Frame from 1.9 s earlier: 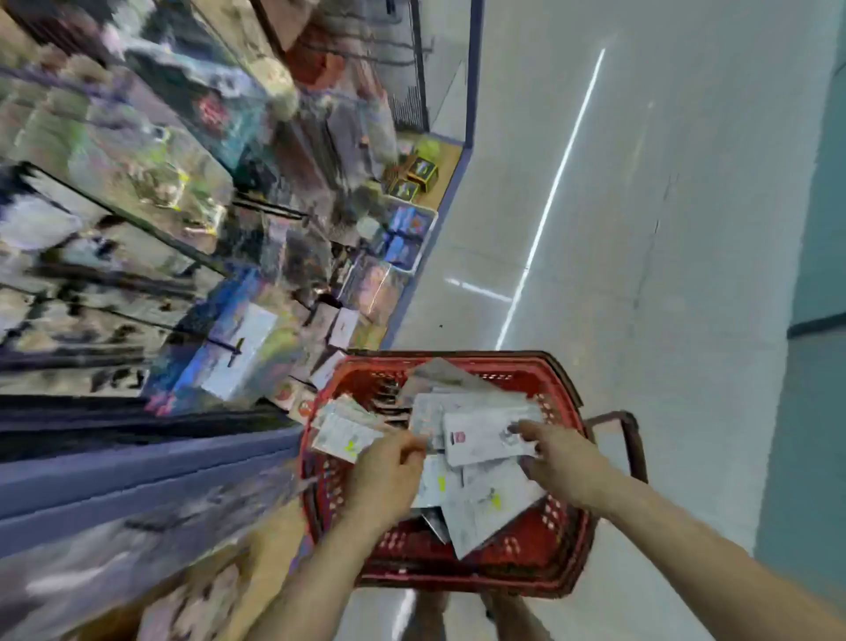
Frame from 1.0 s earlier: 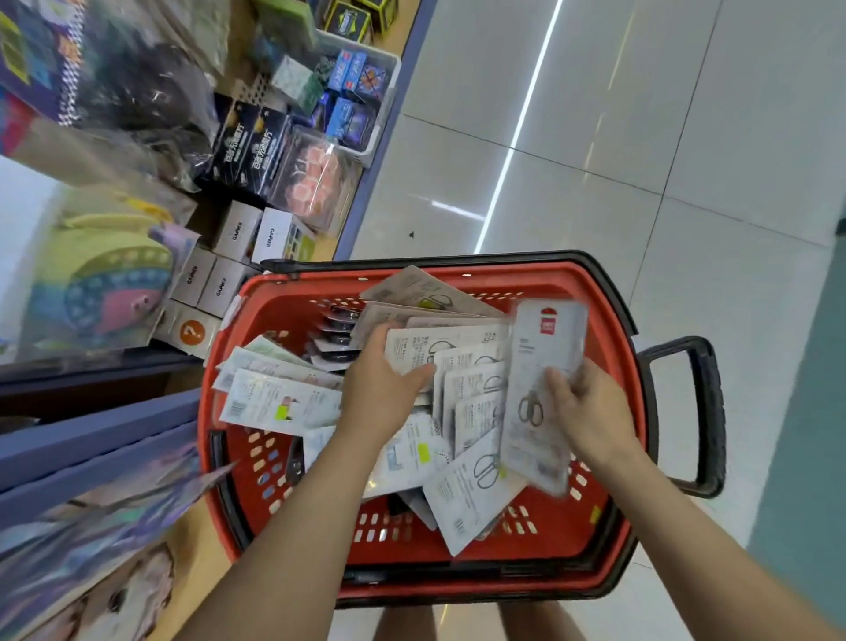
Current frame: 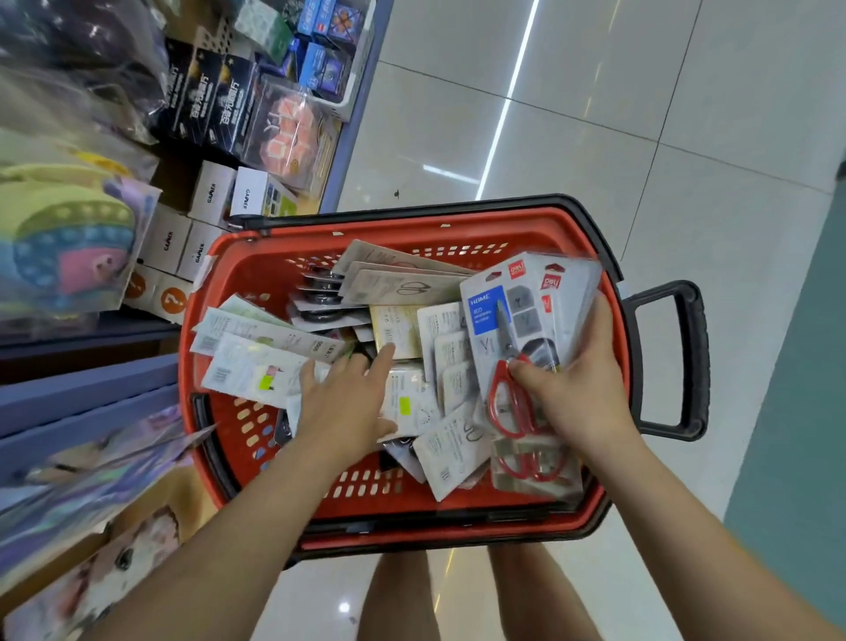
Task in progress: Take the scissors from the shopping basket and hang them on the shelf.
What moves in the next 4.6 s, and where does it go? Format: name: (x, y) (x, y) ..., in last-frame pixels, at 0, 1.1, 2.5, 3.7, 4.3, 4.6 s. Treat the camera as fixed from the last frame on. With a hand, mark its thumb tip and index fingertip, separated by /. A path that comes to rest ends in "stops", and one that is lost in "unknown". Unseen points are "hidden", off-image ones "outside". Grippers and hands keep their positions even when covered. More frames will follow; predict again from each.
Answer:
green scissors pack: (330, 403) (441, 341) hidden hidden hidden hidden
light blue scissors pack: (397, 399) (486, 329) hidden hidden hidden hidden
small red scissors pack: (509, 350) (459, 270) hidden hidden hidden hidden
small red scissors pack: (535, 456) (474, 494) hidden hidden hidden hidden
black scissors pack with white card: (571, 311) (531, 296) hidden hidden hidden hidden
left hand: (395, 416)/(385, 338) (475, 407)/(455, 330) unknown
right hand: (510, 364)/(568, 286) (444, 339)/(439, 330) unknown

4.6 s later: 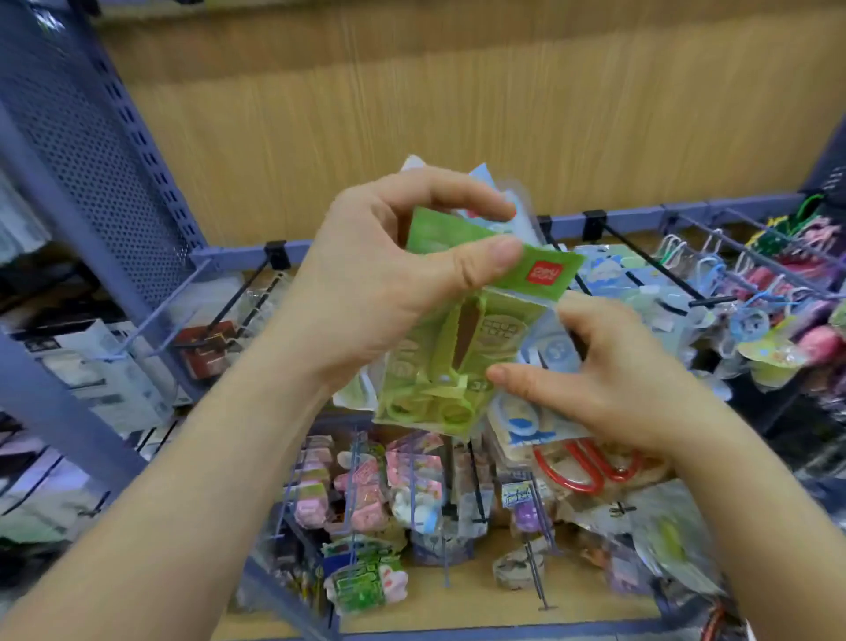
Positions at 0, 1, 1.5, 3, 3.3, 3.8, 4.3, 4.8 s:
green scissors pack: (465, 324) (444, 65) (430, 65) outside hidden hidden hidden hidden
light blue scissors pack: (542, 357) (567, 76) (546, 94) (475, 125) (475, 36) (465, 58) (444, 82) (441, 66)
small red scissors pack: (415, 165) hidden hidden (569, 87) outside outside (564, 61) (595, 72)
small red scissors pack: (588, 463) (584, 253) (562, 258) (535, 290) (522, 251) (521, 246) (517, 247) (561, 256)
left hand: (520, 258)/(515, 220) outside outside outside outside outside (432, 56)/outside (442, 70)/(422, 29)
right hand: (483, 364)/(544, 370) (532, 106)/(514, 91) (514, 118)/(502, 110) (492, 228)/(482, 183) (488, 153)/(478, 118) (495, 135)/(473, 114) (508, 150)/(512, 143) (549, 174)/(650, 79)

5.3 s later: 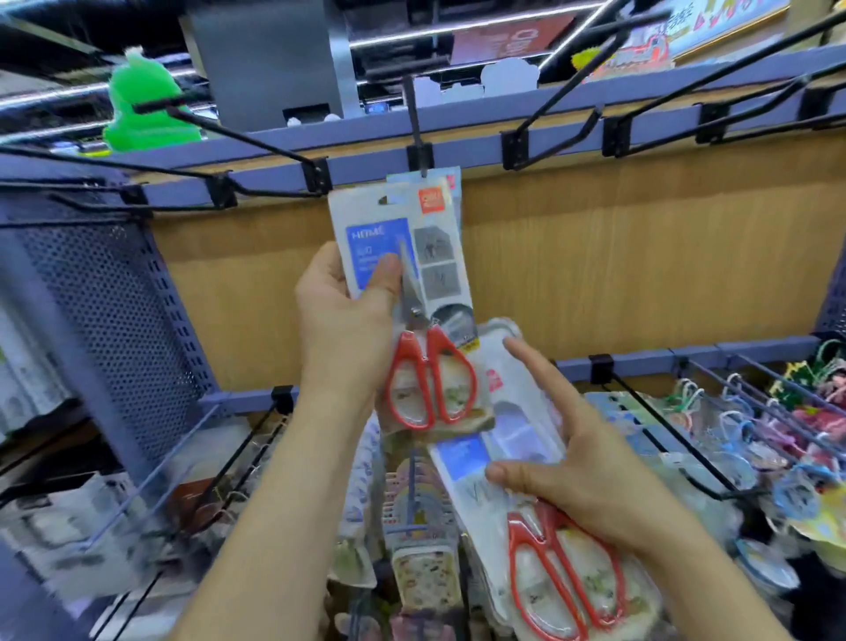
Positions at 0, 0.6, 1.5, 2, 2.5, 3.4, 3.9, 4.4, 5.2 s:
small red scissors pack: (410, 311) (246, 342) (265, 308) (317, 277) (324, 250) (324, 250) hidden hidden hidden
small red scissors pack: (539, 509) (405, 457) (382, 417) (437, 356) (437, 365) (257, 293) (277, 304) (314, 292) (332, 251)
black scissors pack with white card: (502, 337) hidden hidden (442, 216) (442, 224) (369, 427) (353, 454) (389, 414) (407, 384)
left hand: (393, 254)/(391, 243) (244, 249)/(189, 192) (268, 192)/(264, 184) (309, 268)/(285, 221) (416, 347)/(399, 312) (205, 189)/(175, 173) (233, 151)/(242, 170) (285, 241)/(256, 210) (371, 273)/(373, 260)
right hand: (481, 468)/(500, 341) (320, 395)/(328, 398) (314, 333)/(322, 348) (432, 318)/(450, 238) (447, 312)/(473, 240) (334, 391)/(330, 389) (316, 389)/(309, 395) (359, 376)/(365, 379) (417, 362)/(410, 331)

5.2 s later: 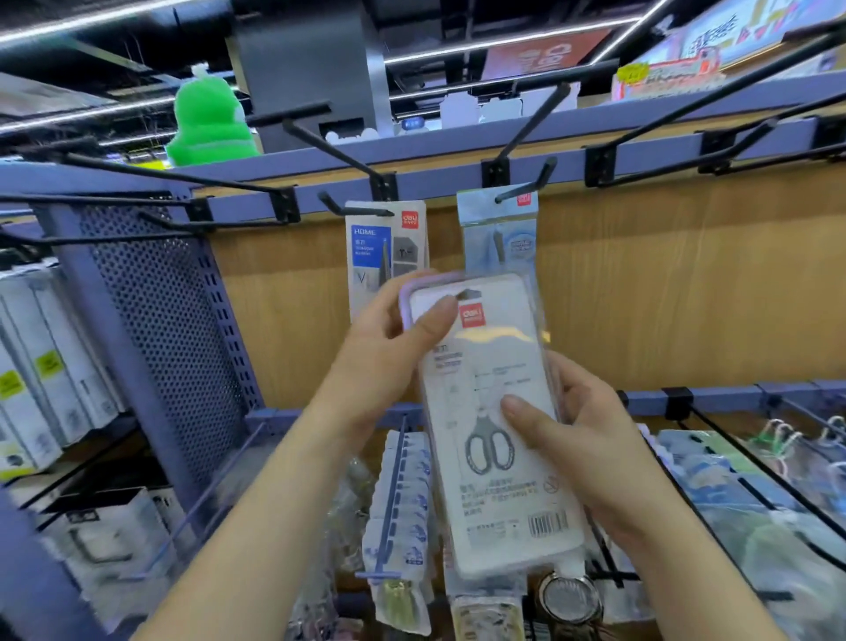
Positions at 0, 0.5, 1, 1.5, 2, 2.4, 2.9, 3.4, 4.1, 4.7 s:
black scissors pack with white card: (492, 423) (562, 382) (690, 353) (795, 309) (780, 333) (673, 287) (618, 271) (618, 271) hidden hidden
left hand: (456, 300)/(452, 283) (463, 291)/(454, 277) (653, 236)/(639, 205) (735, 126)/(756, 153) (714, 165)/(709, 158) (623, 291)/(588, 227) (580, 296)/(560, 240) (742, 568)/(823, 589) outside outside
right hand: (501, 399)/(493, 363) (693, 370)/(511, 373) (744, 450)/(681, 394) outside/(780, 336) outside/(802, 359) (721, 293)/(762, 229) (658, 336)/(657, 281) outside unknown

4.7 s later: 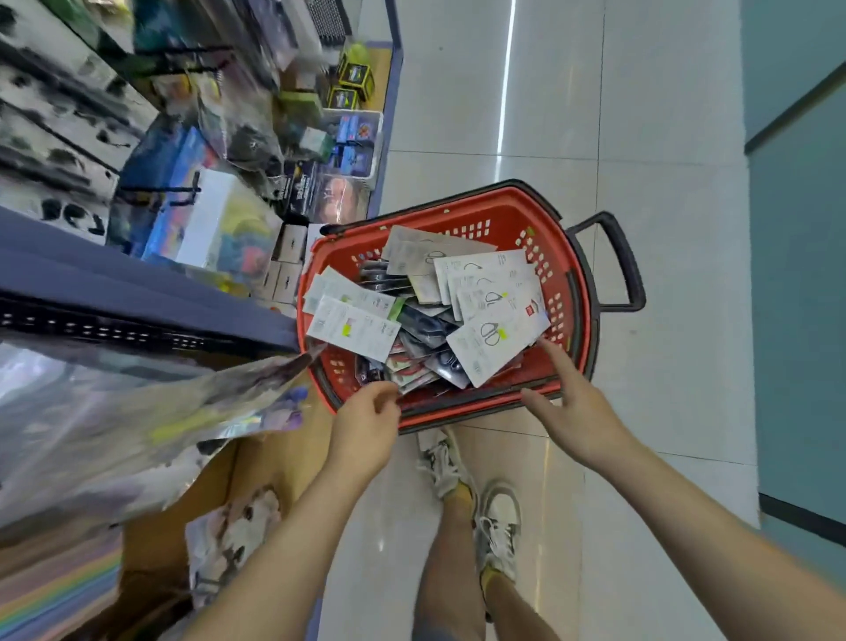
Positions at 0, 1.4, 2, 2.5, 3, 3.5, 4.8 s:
large red scissors pack: hidden (332, 348) (391, 294) (380, 311) (377, 310) (330, 256) (436, 171)
large red scissors pack: hidden (348, 390) (413, 323) (405, 320) (395, 317) (385, 313) (368, 122)
dark blue scissors packs: hidden (424, 275) (469, 249) (423, 311) (429, 322) (467, 302) (450, 32)
left hand: (389, 400)/(396, 383) (321, 371)/(296, 353) (386, 326)/(374, 319) (393, 348)/(380, 334) (390, 342)/(382, 328) (347, 309)/(331, 308) (411, 205)/(378, 183)
right hand: (524, 391)/(537, 338) (432, 271)/(440, 272) (479, 275)/(494, 257) (418, 343)/(431, 322) (419, 329)/(442, 324) (468, 307)/(478, 259) (428, 174)/(428, 158)

